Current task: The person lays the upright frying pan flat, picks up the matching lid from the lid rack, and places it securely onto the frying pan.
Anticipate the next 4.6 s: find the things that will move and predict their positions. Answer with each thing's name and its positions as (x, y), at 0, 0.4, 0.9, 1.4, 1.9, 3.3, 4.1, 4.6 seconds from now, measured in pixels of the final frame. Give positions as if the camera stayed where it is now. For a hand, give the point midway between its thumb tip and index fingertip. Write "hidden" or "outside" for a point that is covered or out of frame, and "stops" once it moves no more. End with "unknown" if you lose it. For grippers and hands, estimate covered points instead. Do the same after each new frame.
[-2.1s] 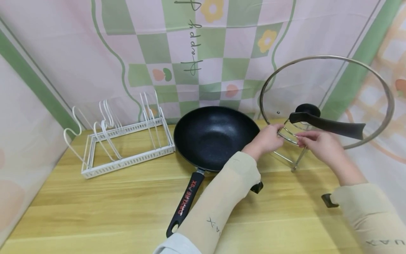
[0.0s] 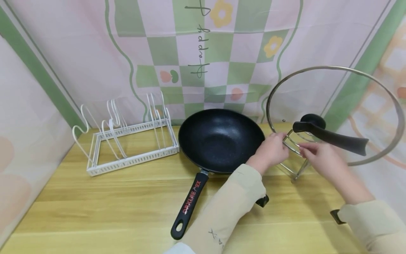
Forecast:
glass pan lid with black handle: (330, 116) (330, 116) (330, 116) (330, 116) (331, 116) (332, 114) (332, 109) (340, 103)
right hand: (308, 146) (305, 147) (300, 143) (304, 129) (320, 128) (320, 128) (322, 121) (330, 115)

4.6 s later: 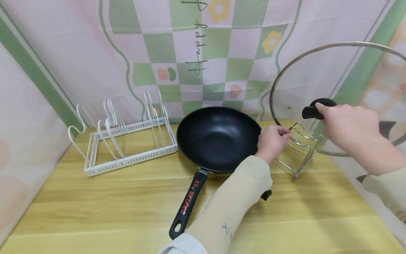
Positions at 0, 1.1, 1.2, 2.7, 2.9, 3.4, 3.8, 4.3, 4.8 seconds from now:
glass pan lid with black handle: (341, 99) (352, 90) (354, 89) (351, 73) (346, 72) (334, 70) (324, 73) (313, 78) (299, 83)
left hand: (300, 134) (300, 132) (300, 132) (280, 117) (273, 114) (260, 110) (247, 109) (240, 110) (234, 113)
right hand: (331, 112) (342, 105) (343, 105) (340, 92) (334, 91) (324, 89) (315, 90) (306, 91) (299, 93)

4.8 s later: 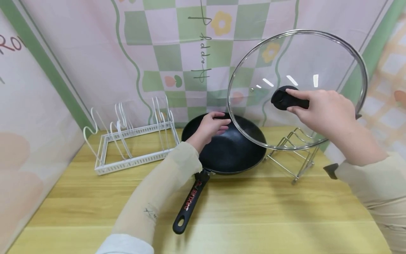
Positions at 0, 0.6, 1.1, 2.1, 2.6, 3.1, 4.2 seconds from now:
glass pan lid with black handle: (296, 90) (285, 95) (278, 95) (261, 102) (253, 103) (248, 109) hidden
left hand: (236, 117) (232, 120) (229, 120) (219, 123) (213, 123) (210, 123) unknown
right hand: (295, 99) (286, 101) (279, 101) (268, 104) (262, 104) (260, 107) unknown

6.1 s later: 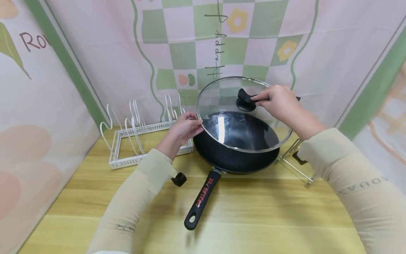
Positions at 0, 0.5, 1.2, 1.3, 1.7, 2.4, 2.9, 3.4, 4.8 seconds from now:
glass pan lid with black handle: (246, 113) (244, 114) (242, 117) (242, 117) (239, 119) (238, 122) (238, 123) (237, 125) (237, 128)
left hand: (209, 121) (208, 121) (207, 123) (207, 122) (205, 124) (205, 127) (205, 129) (205, 130) (205, 132)
right hand: (262, 101) (259, 100) (258, 102) (257, 102) (255, 104) (254, 107) (253, 109) (253, 111) (251, 114)

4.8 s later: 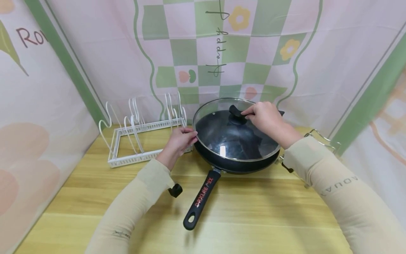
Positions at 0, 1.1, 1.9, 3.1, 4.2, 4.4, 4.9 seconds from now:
right hand: (252, 114) (251, 117) (251, 117) (250, 121) stops

